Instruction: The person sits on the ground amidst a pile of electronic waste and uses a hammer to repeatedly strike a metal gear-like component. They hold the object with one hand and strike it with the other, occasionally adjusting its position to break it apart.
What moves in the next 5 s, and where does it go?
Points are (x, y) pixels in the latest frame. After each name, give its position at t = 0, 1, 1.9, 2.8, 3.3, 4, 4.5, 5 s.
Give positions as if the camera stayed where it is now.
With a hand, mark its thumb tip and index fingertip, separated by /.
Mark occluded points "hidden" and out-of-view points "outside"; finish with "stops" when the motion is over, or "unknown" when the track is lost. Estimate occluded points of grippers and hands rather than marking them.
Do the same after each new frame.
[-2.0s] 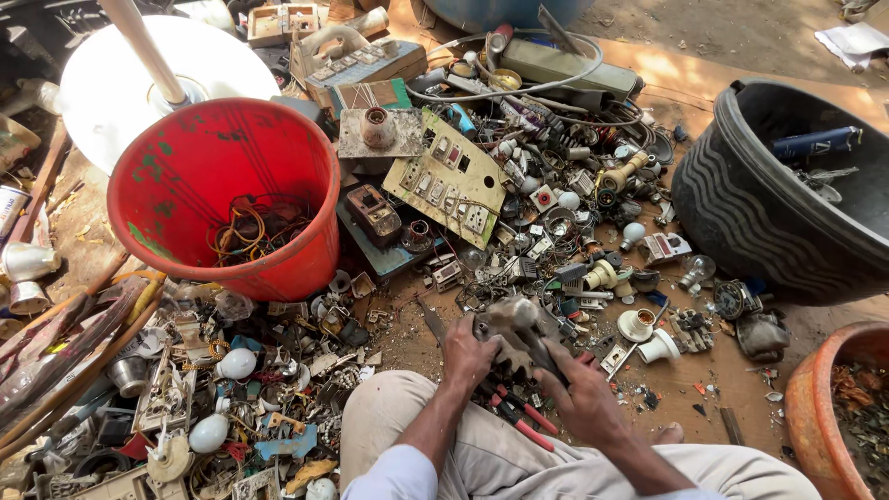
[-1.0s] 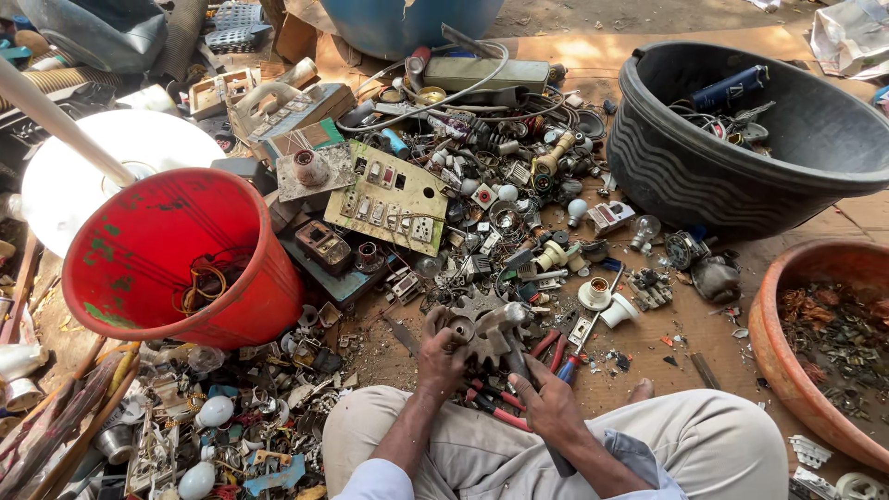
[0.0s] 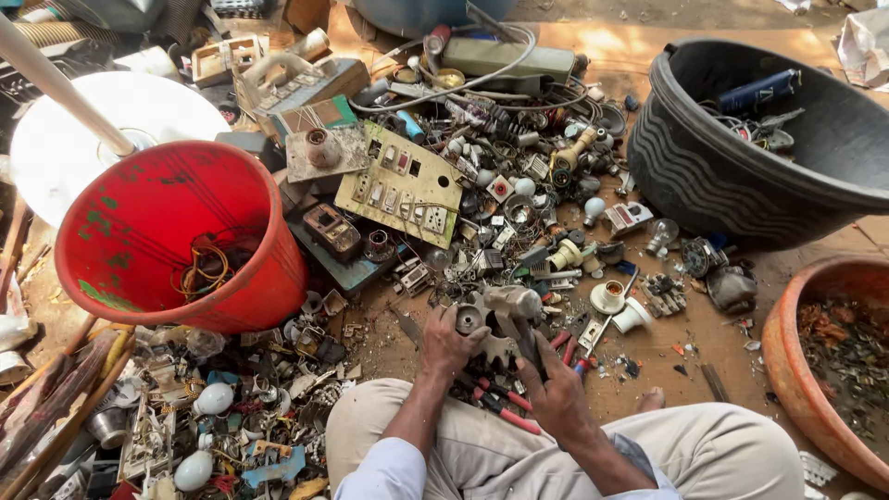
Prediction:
metal hammer: (528, 347) (517, 340) (509, 354) (531, 368) (532, 364) (523, 368) stops
small round metal socket part: (469, 321) (466, 327) (466, 322) (448, 318) (472, 325) (372, 317) (432, 298) (452, 286)
left hand: (489, 334)/(459, 313) (485, 334)/(459, 327) (485, 329)/(465, 308) (459, 320)/(459, 306) (483, 344)/(458, 300) (384, 301)/(375, 303) (454, 296)/(427, 284) (466, 286)/(449, 283)
right hand: (522, 362)/(532, 333) (511, 352)/(518, 324) (504, 359)/(513, 340) (521, 363)/(516, 358) (521, 360)/(517, 356) (513, 364)/(509, 362) (508, 363)/(510, 357) (507, 367)/(517, 351)

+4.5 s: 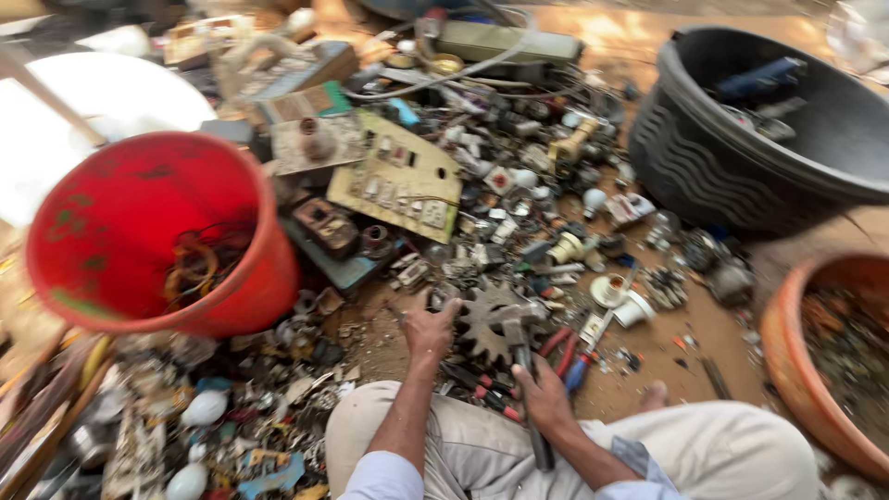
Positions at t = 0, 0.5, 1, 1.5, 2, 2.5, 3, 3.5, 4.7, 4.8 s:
metal hammer: (526, 372) (530, 376) (520, 367) (510, 300) (498, 264) (494, 250) (519, 261) (524, 270) (540, 342) (535, 334)
small round metal socket part: (436, 300) (457, 288) (470, 295) (465, 295) (471, 293) (473, 292) (470, 289) (470, 293) (479, 304) (479, 306)
left hand: (459, 299)/(430, 286) (471, 288)/(453, 284) (479, 310)/(460, 284) (481, 306)/(463, 283) (487, 306)/(459, 285) (490, 306)/(465, 286) (485, 297)/(462, 286) (484, 299)/(459, 284) (493, 322)/(469, 287) (491, 320)/(470, 290)
right hand: (516, 367)/(517, 359) (517, 372)/(525, 353) (510, 367)/(522, 349) (512, 322)/(518, 288) (500, 283)/(505, 254) (498, 272)/(497, 248) (523, 286)/(523, 253) (524, 294)/(529, 255) (534, 356)/(539, 329) (527, 349)/(538, 316)

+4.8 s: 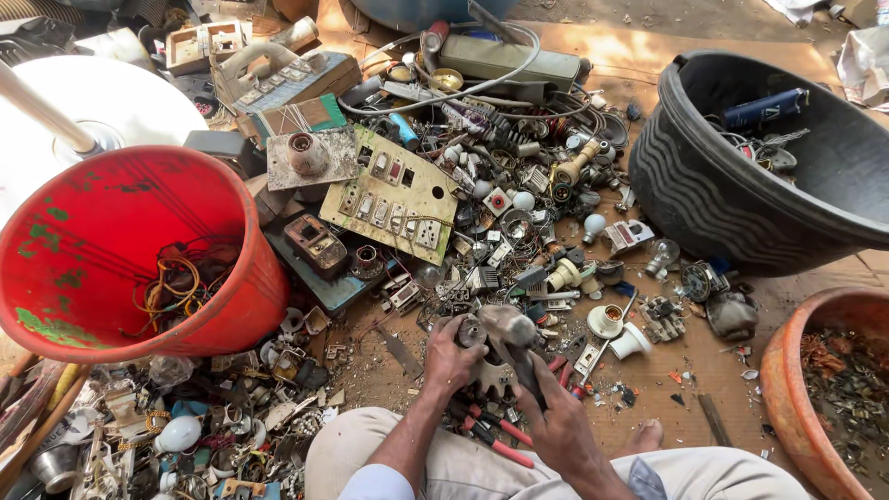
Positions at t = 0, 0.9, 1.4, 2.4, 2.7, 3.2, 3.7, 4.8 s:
metal hammer: (526, 372) (525, 347) (516, 366) (525, 361) (519, 374) (535, 391) (536, 387) (525, 385)
left hand: (482, 350)/(461, 316) (473, 343)/(465, 315) (471, 336)/(467, 309) (464, 345)/(463, 316) (470, 347)/(464, 321) (482, 354)/(454, 319) (489, 343)/(466, 334) (466, 341)/(466, 336)
right hand: (518, 389)/(531, 352) (520, 365)/(522, 330) (508, 378)/(524, 346) (521, 385)/(527, 350) (512, 380)/(517, 351) (526, 394)/(519, 383) (530, 387)/(523, 383) (513, 383)/(514, 364)

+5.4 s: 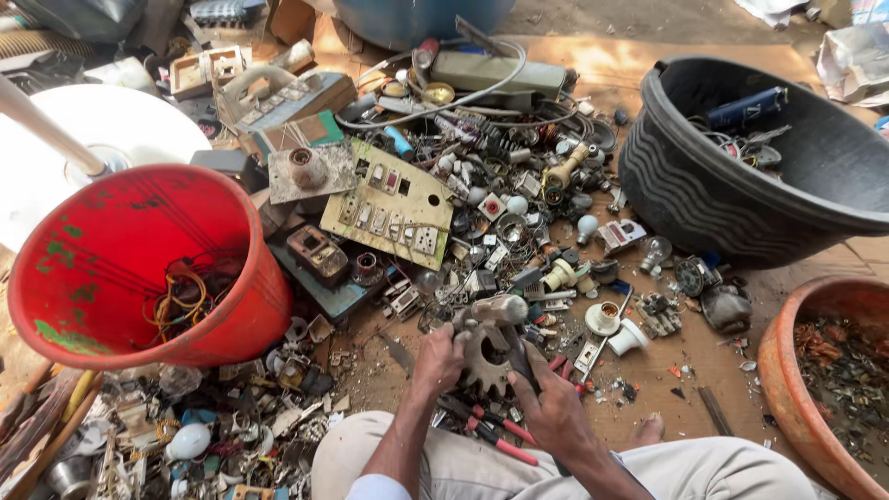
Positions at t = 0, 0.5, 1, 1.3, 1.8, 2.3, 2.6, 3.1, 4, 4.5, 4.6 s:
metal hammer: (520, 358) (529, 357) (515, 367) (527, 354) (529, 373) (497, 374) (490, 364) (490, 353) (482, 358) (474, 339) (475, 338)
left hand: (462, 333)/(461, 339) (462, 335)/(461, 343) (469, 332)/(463, 338) (467, 331)/(460, 336) (441, 342)/(442, 355) (447, 340)/(443, 334) (446, 335)/(442, 331) (442, 335)/(436, 334) (464, 352)/(450, 320) (461, 345)/(448, 319) (462, 346)/(442, 314)
right hand: (514, 376)/(525, 341) (522, 380)/(538, 339) (515, 378)/(526, 340) (519, 373)/(529, 338) (520, 377)/(520, 355) (498, 382)/(507, 351) (494, 375)/(505, 341) (500, 368)/(510, 333) (492, 369)/(499, 338) (492, 356)/(500, 322) (494, 358)/(501, 322)

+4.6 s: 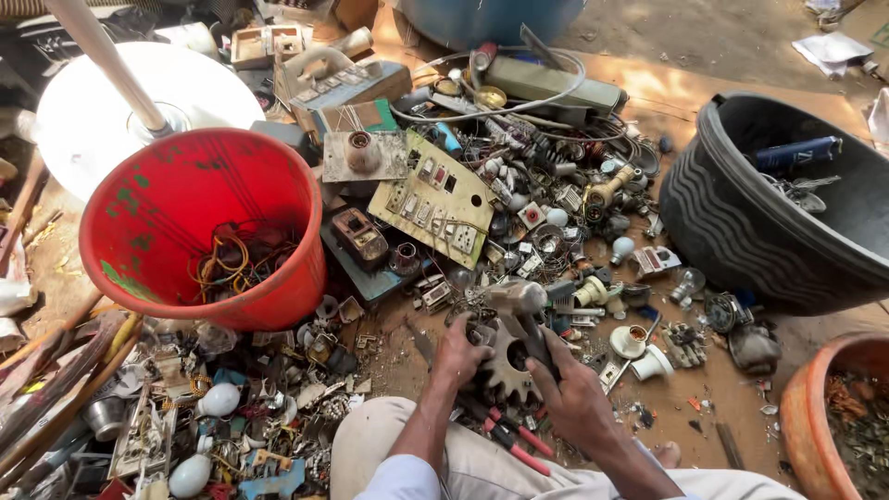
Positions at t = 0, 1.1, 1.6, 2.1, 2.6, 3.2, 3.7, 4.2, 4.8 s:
metal hammer: (535, 342) (554, 410) (550, 428) stops
small round metal socket part: (479, 333) (461, 328) (472, 363) (442, 371) (443, 365) (445, 364) (472, 371) (483, 365) (492, 363)
red-handled pliers: (585, 380) (585, 380) (585, 380) (568, 397) (573, 401) (563, 447) (520, 439) (515, 431) (492, 412)
left hand: (492, 351)/(475, 316) (449, 313)/(462, 323) (498, 371)/(470, 342) (466, 367)/(447, 361) (468, 362)/(451, 358) (468, 361)/(454, 348) (492, 378)/(480, 350) (496, 369)/(495, 343) (475, 360)/(493, 340)
right hand: (533, 366)/(541, 332) (544, 411)/(539, 396) (554, 412)/(549, 424) (586, 400)/(588, 406) (581, 397)/(577, 405) (583, 497)/(561, 416) (552, 498)/(499, 436) (542, 492)/(495, 429) (481, 470)/(505, 403)

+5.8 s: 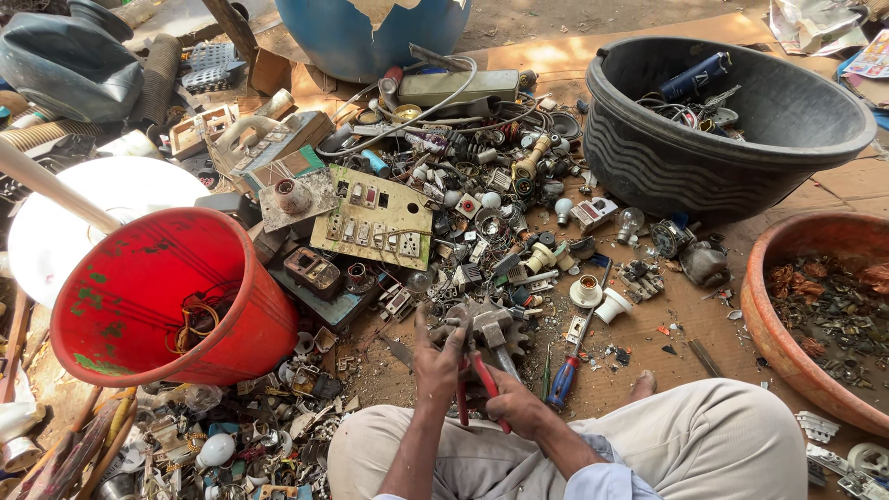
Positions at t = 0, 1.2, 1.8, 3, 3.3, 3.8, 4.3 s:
metal hammer: (506, 364) (517, 368) (486, 326) (496, 341) (502, 338) (505, 348) (505, 349)
small round metal socket part: (453, 322) (443, 320) (450, 329) (456, 341) (458, 342) hidden hidden
red-handled pliers: (472, 371) (466, 373) (469, 374) (464, 389) (464, 392) (467, 381) (452, 365)
left hand: (458, 333)/(432, 308) (453, 318)/(455, 348) (464, 326)/(448, 344) (474, 339)/(473, 353) (473, 341)/(473, 357) (492, 385)/(436, 355) (461, 386)/(436, 352)
right hand: (491, 414)/(458, 374) (513, 391)/(521, 400) (506, 356)/(512, 334) (512, 376)/(518, 345) (519, 378)/(525, 339) (521, 386)/(528, 351) (520, 387)/(526, 353)

